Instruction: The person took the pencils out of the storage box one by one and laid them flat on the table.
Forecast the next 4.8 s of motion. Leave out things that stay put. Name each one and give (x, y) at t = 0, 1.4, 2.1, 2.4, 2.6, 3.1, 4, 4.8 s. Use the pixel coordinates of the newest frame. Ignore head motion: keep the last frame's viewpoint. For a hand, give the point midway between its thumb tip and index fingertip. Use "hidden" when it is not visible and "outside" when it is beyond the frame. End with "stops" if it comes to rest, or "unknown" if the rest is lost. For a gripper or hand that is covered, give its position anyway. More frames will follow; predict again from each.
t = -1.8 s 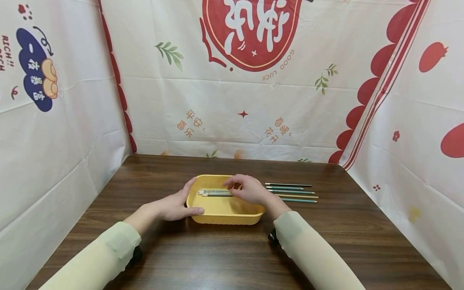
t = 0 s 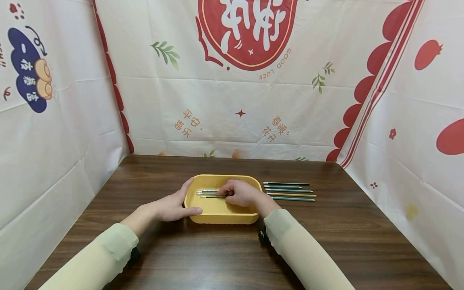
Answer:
dark green pencil: (223, 197) (225, 199) (225, 194) (225, 191) (225, 189) (234, 182) (273, 184) (291, 198)
right hand: (229, 198) (229, 200) (226, 196) (227, 193) (227, 192) (235, 184) (274, 185) (296, 198)

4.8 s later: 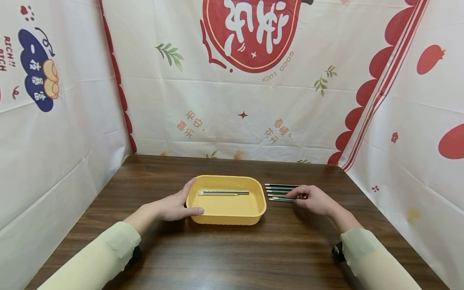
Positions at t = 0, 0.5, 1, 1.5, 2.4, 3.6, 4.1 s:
right hand: (298, 200) (297, 206) (295, 206) (295, 205) (295, 206) (275, 191) (255, 187)

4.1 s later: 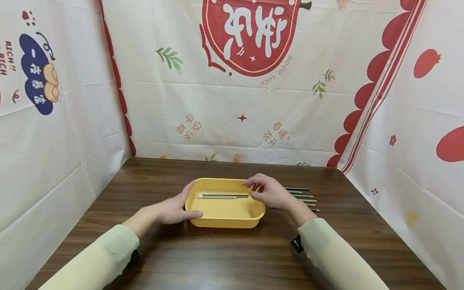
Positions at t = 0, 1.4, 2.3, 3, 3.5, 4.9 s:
yellow pencil: (221, 197) (221, 197) (223, 199) (225, 202) (226, 200) (226, 188)
right hand: (254, 190) (229, 196) (229, 202) (230, 202) (231, 201) (227, 190)

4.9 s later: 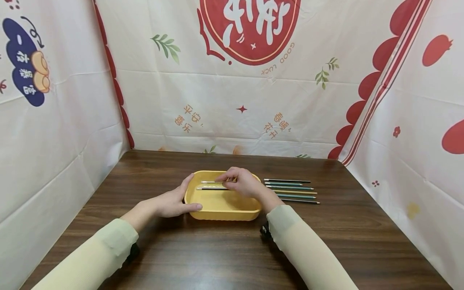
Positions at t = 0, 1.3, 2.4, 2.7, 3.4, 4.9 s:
yellow pencil: (225, 182) (285, 188) (298, 207) (296, 207) stops
right hand: (227, 184) (288, 189) (298, 207) (297, 207) (297, 207) (252, 183)

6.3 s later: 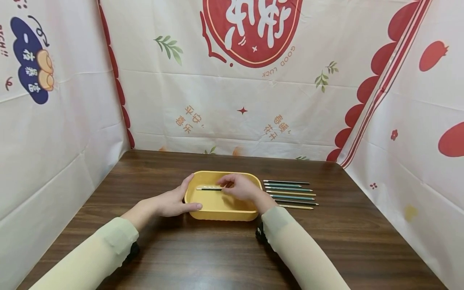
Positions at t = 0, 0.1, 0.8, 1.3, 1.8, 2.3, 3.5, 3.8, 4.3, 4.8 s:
dark green pencil: (222, 189) (222, 189) (223, 192) (225, 196) (225, 195) (226, 192) (226, 183) (239, 181) (273, 188) (296, 205)
right hand: (227, 188) (226, 190) (225, 194) (226, 197) (227, 196) (226, 194) (227, 183) (240, 180) (274, 188) (298, 205)

